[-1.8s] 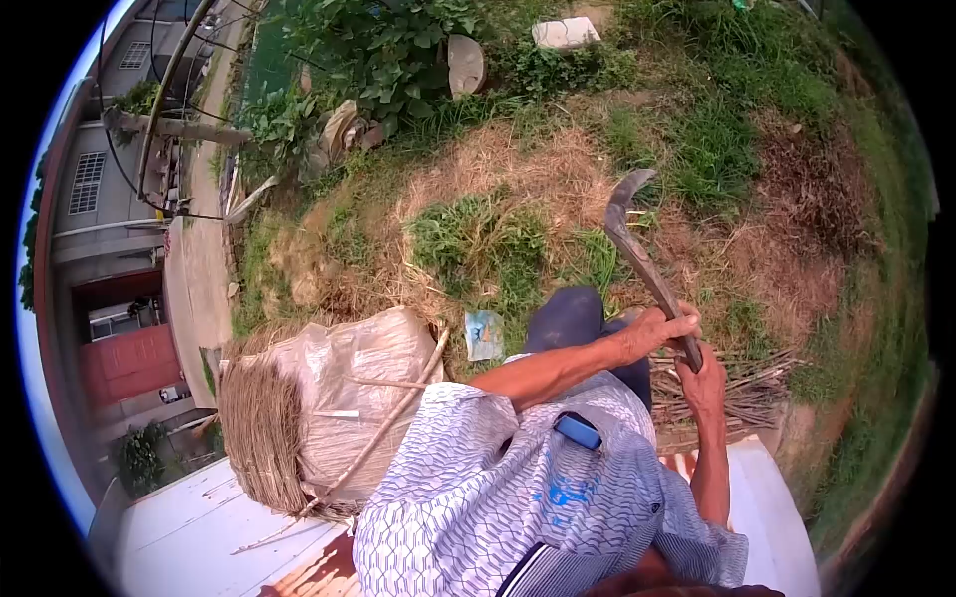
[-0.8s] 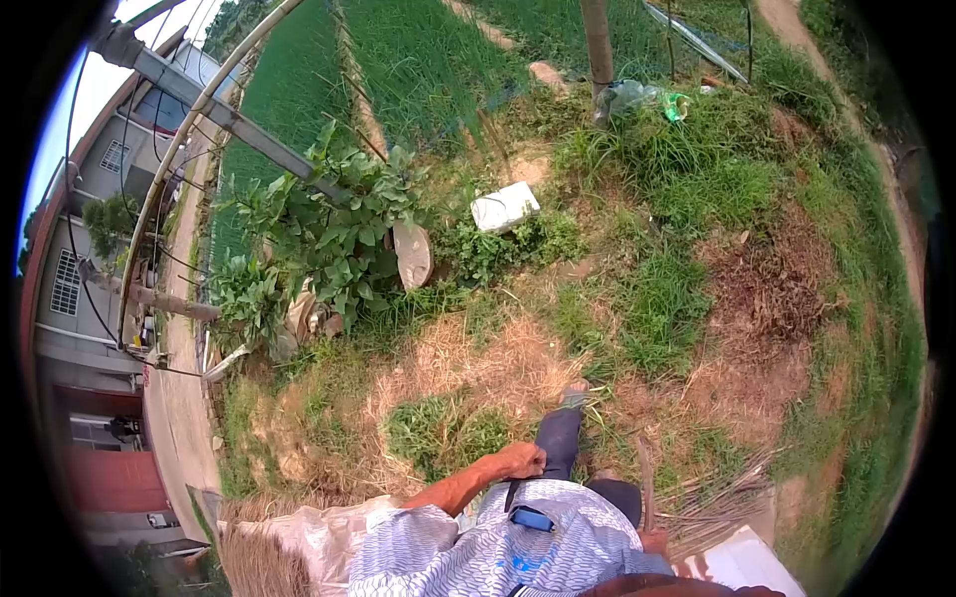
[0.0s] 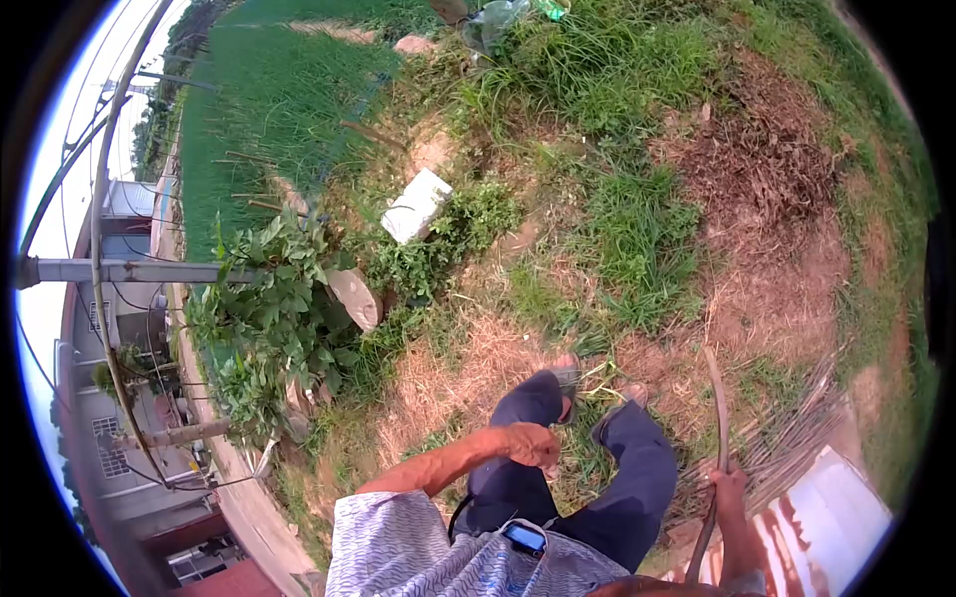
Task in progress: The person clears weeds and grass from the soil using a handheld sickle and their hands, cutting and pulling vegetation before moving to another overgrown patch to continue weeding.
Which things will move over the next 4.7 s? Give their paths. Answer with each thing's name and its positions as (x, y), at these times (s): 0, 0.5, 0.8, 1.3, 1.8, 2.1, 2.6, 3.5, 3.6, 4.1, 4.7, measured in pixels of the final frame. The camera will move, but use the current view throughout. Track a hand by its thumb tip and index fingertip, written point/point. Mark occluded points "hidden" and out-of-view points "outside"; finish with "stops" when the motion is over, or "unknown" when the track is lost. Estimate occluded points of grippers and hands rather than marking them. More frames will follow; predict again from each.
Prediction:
sickle with long wooden handle: (723, 425) (715, 384) (721, 357) (688, 384) (679, 363) (727, 342) (715, 346) (672, 350) (684, 347) (671, 396) (665, 365)
bunch of green weeds and dry grass: hidden (636, 302) (645, 260) (625, 298) (628, 266) (624, 273) (619, 287) (628, 281) (620, 278) (613, 304) (599, 324)
left hand: (551, 463)/(545, 461) (661, 351)/(666, 347) (675, 286)/(686, 274) (630, 333)/(629, 333) (636, 303)/(639, 296) (635, 305)/(633, 300) (629, 316)/(629, 313) (631, 308)/(647, 293) (627, 298)/(636, 280) (625, 312)/(624, 309) (603, 341)/(609, 338)
right hand: (714, 471)/(717, 471) (682, 430)/(679, 439) (683, 401)/(678, 407) (660, 425)/(658, 433) (645, 417)/(646, 423) (677, 380)/(672, 385) (670, 388)/(665, 394) (645, 405)/(646, 410) (652, 399)/(650, 404) (647, 429)/(649, 432) (646, 403)/(649, 408)

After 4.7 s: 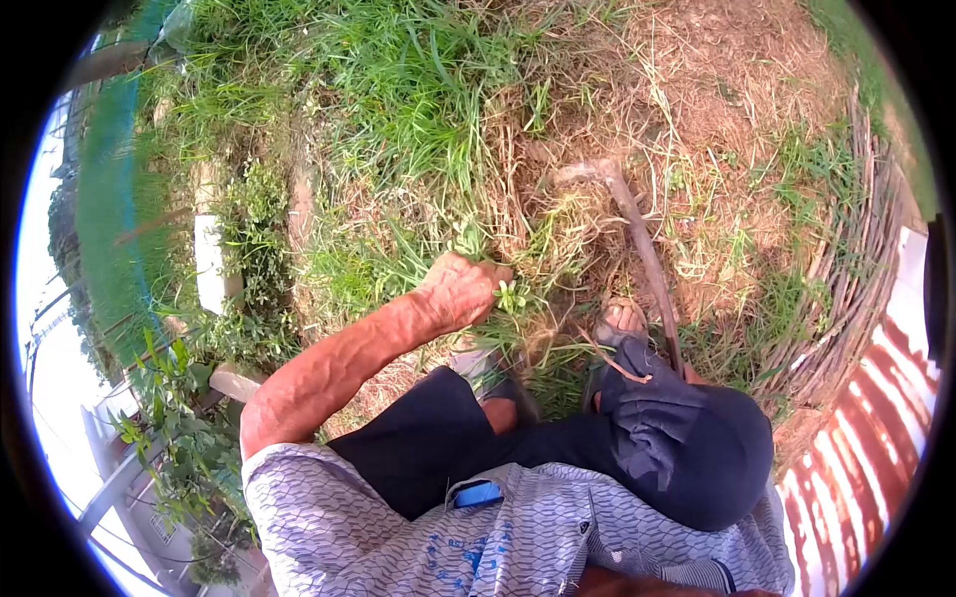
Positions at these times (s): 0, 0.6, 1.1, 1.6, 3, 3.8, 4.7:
sickle with long wooden handle: (647, 251) (622, 115) (666, 203) (619, 238) (591, 171) (668, 284) (525, 185)
bunch of green weeds and dry grass: (471, 261) (440, 164) (445, 252) (453, 190) (413, 296) (454, 302) (419, 306)
left hand: (483, 294)/(491, 281) (440, 146)/(449, 93) (437, 264)/(436, 250) (419, 167)/(428, 109) (410, 350)/(416, 339) (489, 354)/(497, 343) (416, 327)/(414, 313)
right hand: (650, 339)/(660, 341) (631, 254)/(639, 263) (665, 331)/(670, 333) (649, 356)/(660, 353) (629, 294)/(644, 293) (654, 351)/(663, 351) (587, 316)/(597, 312)

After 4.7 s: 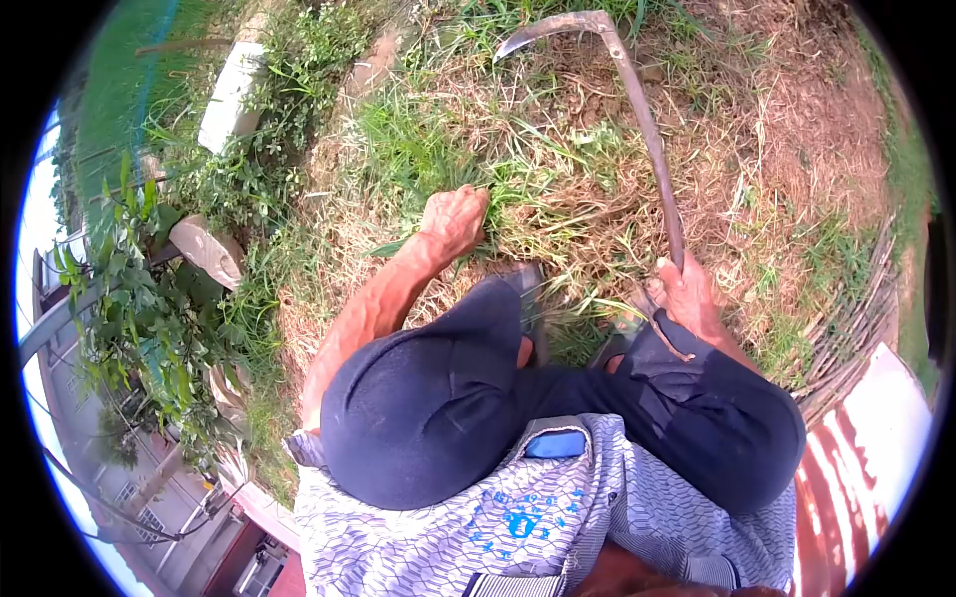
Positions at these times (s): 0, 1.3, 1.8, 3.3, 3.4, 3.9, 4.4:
sickle with long wooden handle: (651, 134) (627, 213) (603, 193) (510, 144) (562, 180) (675, 118) (660, 141)
bunch of green weeds and dry grass: (485, 201) (457, 199) (444, 197) (425, 192) (425, 205) (408, 199) (391, 184)
left hand: (472, 223)/(476, 206) (431, 208)/(435, 194) (415, 195)/(431, 150) (386, 206)/(387, 176) (396, 220)/(395, 189) (382, 222)/(385, 222) (339, 189)/(335, 173)
right hand: (660, 273)/(664, 274) (684, 328)/(690, 323) (666, 298)/(668, 287) (596, 226)/(613, 229) (644, 272)/(656, 272) (692, 252)/(697, 263) (692, 282)/(697, 285)

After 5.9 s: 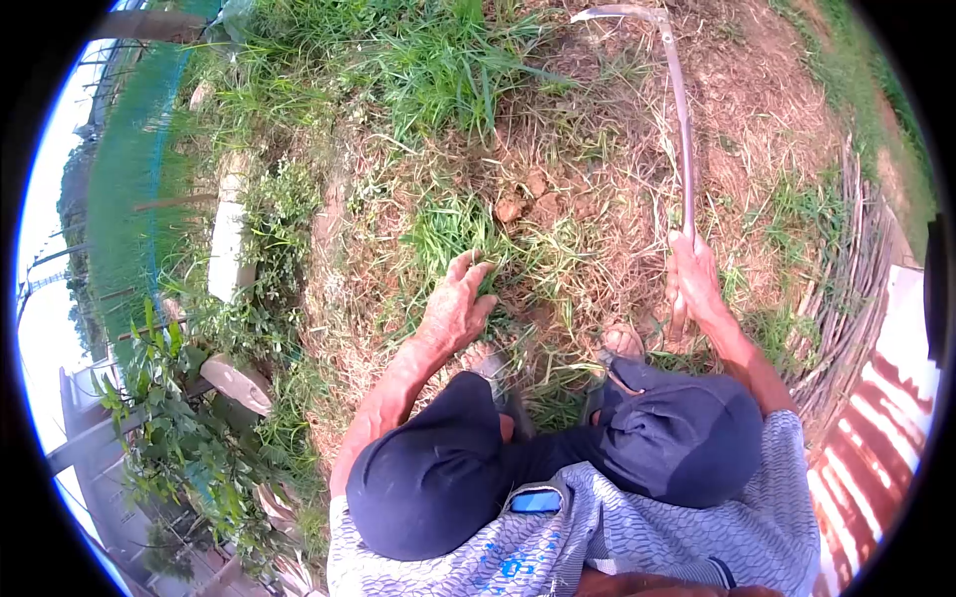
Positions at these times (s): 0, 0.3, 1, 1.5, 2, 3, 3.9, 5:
sickle with long wooden handle: (684, 122) (628, 187) (641, 195) (606, 145) outside (609, 22) (585, 150) (565, 161)
clump of long green grass: (451, 72) (451, 72) (451, 72) (451, 72) (452, 54) (447, 62) (470, 87) (444, 146)
left hand: (491, 302)/(487, 265) (510, 323)/(505, 286) (526, 296)/(533, 269) (501, 141)/(516, 108) (435, 56)/(432, 52) (434, 63)/(430, 74) (463, 109)/(464, 77) (416, 130)/(419, 112)
right hand: (676, 233)/(677, 247) (650, 316)/(655, 319) (666, 308)/(671, 312) (629, 273)/(639, 278) (601, 81)/(610, 98) (610, 136)/(615, 154) (604, 265)/(618, 267) (601, 276)/(614, 276)

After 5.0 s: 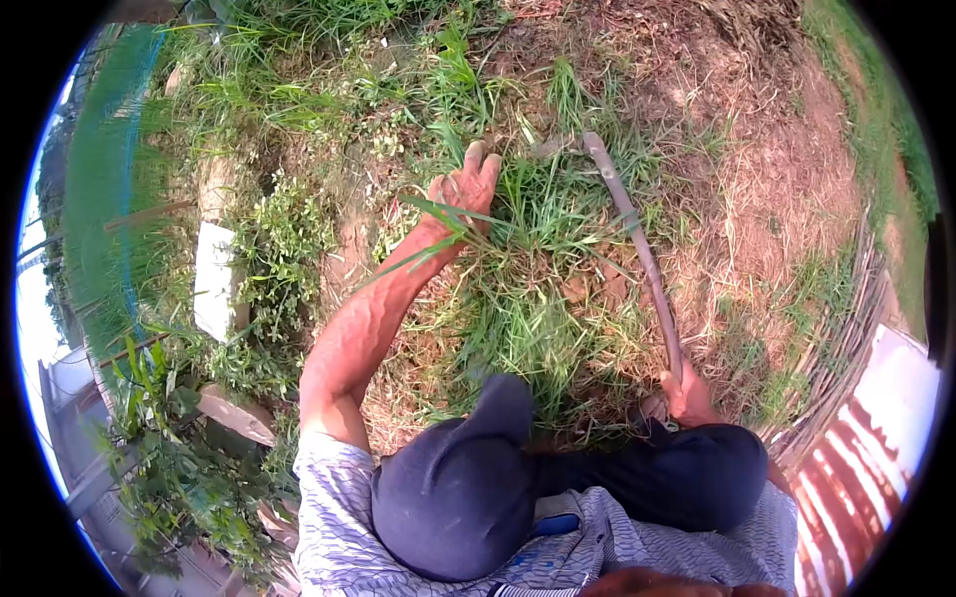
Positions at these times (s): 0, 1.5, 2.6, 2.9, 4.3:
sickle with long wooden handle: (639, 242) (652, 194) (543, 243) (487, 74) (395, 145)
clump of long green grass: (523, 221) (524, 238) (459, 255) (451, 248) (430, 249)
left hand: (482, 189)/(490, 167) (459, 252)/(460, 224) (412, 289)/(399, 285) (414, 280)/(397, 279) (406, 280)/(398, 279)
right hand: (665, 375)/(671, 369) (709, 342)/(716, 338) (615, 366)/(628, 360) (522, 200)/(539, 207) (440, 245)/(460, 255)

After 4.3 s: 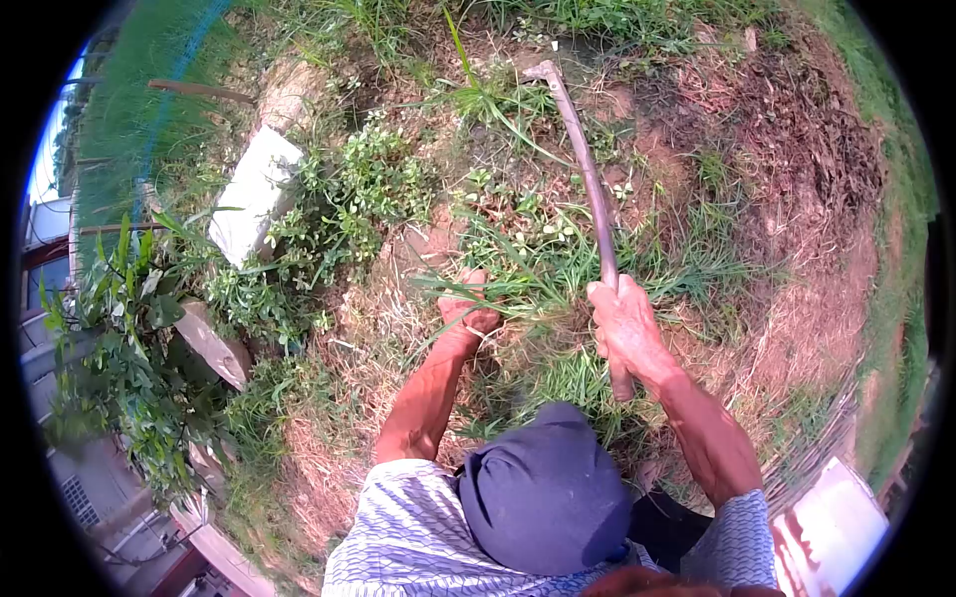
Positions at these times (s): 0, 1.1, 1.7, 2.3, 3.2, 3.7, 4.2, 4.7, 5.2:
sickle with long wooden handle: (589, 172) (637, 138) (616, 178) (582, 206) (581, 232) (542, 258) (541, 270) (452, 249) (512, 276)
clump of long green grass: (530, 269) (555, 265) (542, 236) (506, 291) (487, 293) (466, 254) (459, 271) (443, 274) (441, 293)
left hand: (496, 289)/(487, 285) (502, 256)/(503, 221) (487, 200)/(481, 204) (442, 316)/(435, 308) (419, 292)/(427, 271) (403, 219)/(395, 175) (401, 257)/(398, 250) (379, 247)/(370, 210) (381, 278)/(374, 274)
right hand: (597, 288)/(604, 302) (637, 266)/(646, 276) (631, 330)/(638, 333) (626, 352)/(642, 348) (631, 375)/(642, 368) (602, 390)/(619, 382) (621, 402)/(638, 394) (516, 346)/(532, 335) (610, 387)/(626, 378)

